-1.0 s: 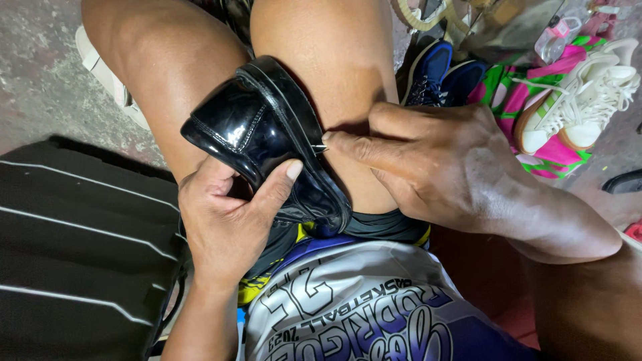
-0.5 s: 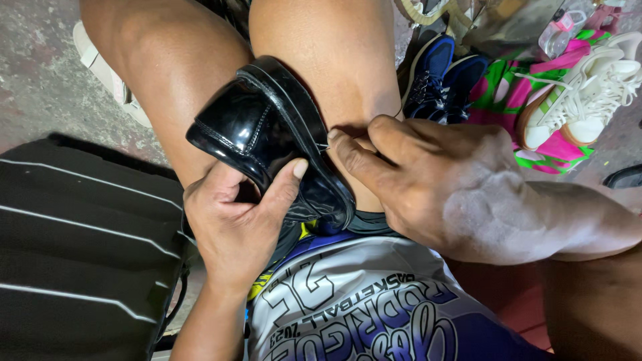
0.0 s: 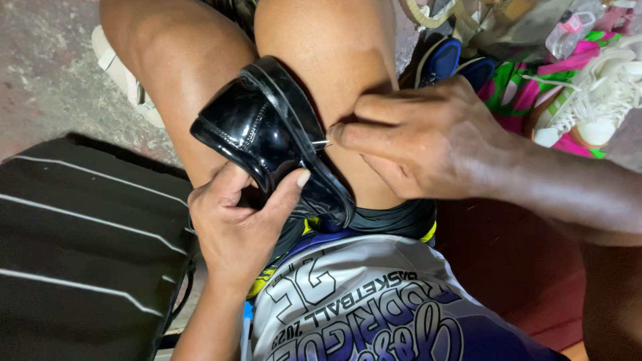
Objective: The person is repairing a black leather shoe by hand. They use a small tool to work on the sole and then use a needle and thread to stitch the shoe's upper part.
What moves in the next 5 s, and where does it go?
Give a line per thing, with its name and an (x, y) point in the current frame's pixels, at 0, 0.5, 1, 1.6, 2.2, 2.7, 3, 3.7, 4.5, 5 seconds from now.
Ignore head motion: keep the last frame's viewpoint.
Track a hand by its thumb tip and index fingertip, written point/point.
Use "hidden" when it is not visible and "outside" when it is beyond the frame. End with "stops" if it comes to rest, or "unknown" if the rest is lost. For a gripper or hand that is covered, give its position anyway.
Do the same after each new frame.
black leather shoe: (275, 140) (268, 141) (265, 139) (281, 151) (281, 145) (277, 138) (276, 137) (276, 140) (301, 132) (312, 135)
stitching awl: (327, 141) (317, 145) (313, 144) (349, 135) (353, 129) (323, 133) (321, 133) (328, 134) (417, 118) (401, 123)
left hand: (300, 172)/(276, 162) (302, 178)/(279, 173) (298, 169)/(278, 145) (259, 177)/(254, 152) (228, 150)/(246, 157) (253, 158)/(249, 169) (255, 159)/(248, 172) (254, 168)/(259, 164) (342, 167)/(328, 155) (344, 138)/(341, 134)
right hand: (368, 150)/(340, 134) (357, 152)/(327, 135) (321, 148)/(335, 141) (333, 139)/(346, 134) (342, 132)/(353, 132) (329, 142)/(341, 129) (327, 142)/(339, 128) (323, 151)/(355, 119) (379, 145)/(438, 114) (358, 151)/(419, 122)

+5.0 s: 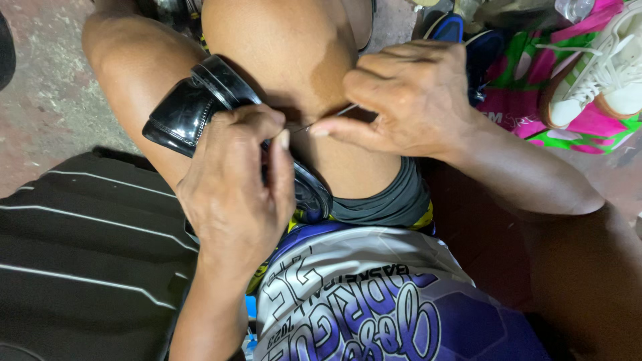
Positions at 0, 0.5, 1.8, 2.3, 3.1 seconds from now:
black leather shoe: (236, 130) (253, 143) (252, 127) (255, 137) (244, 145)
stitching awl: (353, 106) (368, 114) hidden (328, 130) (296, 143)
black thread: (302, 127) (307, 133) (338, 75) (325, 55) (316, 56)
left hand: (281, 129)/(271, 125) (228, 145)/(182, 103) (322, 156)/(252, 46) (306, 172)/(220, 75) (283, 180)/(260, 194)
right hand: (314, 139)/(372, 102) (345, 134)/(348, 127) outside (311, 157)/(306, 114) (297, 172)/(323, 146)

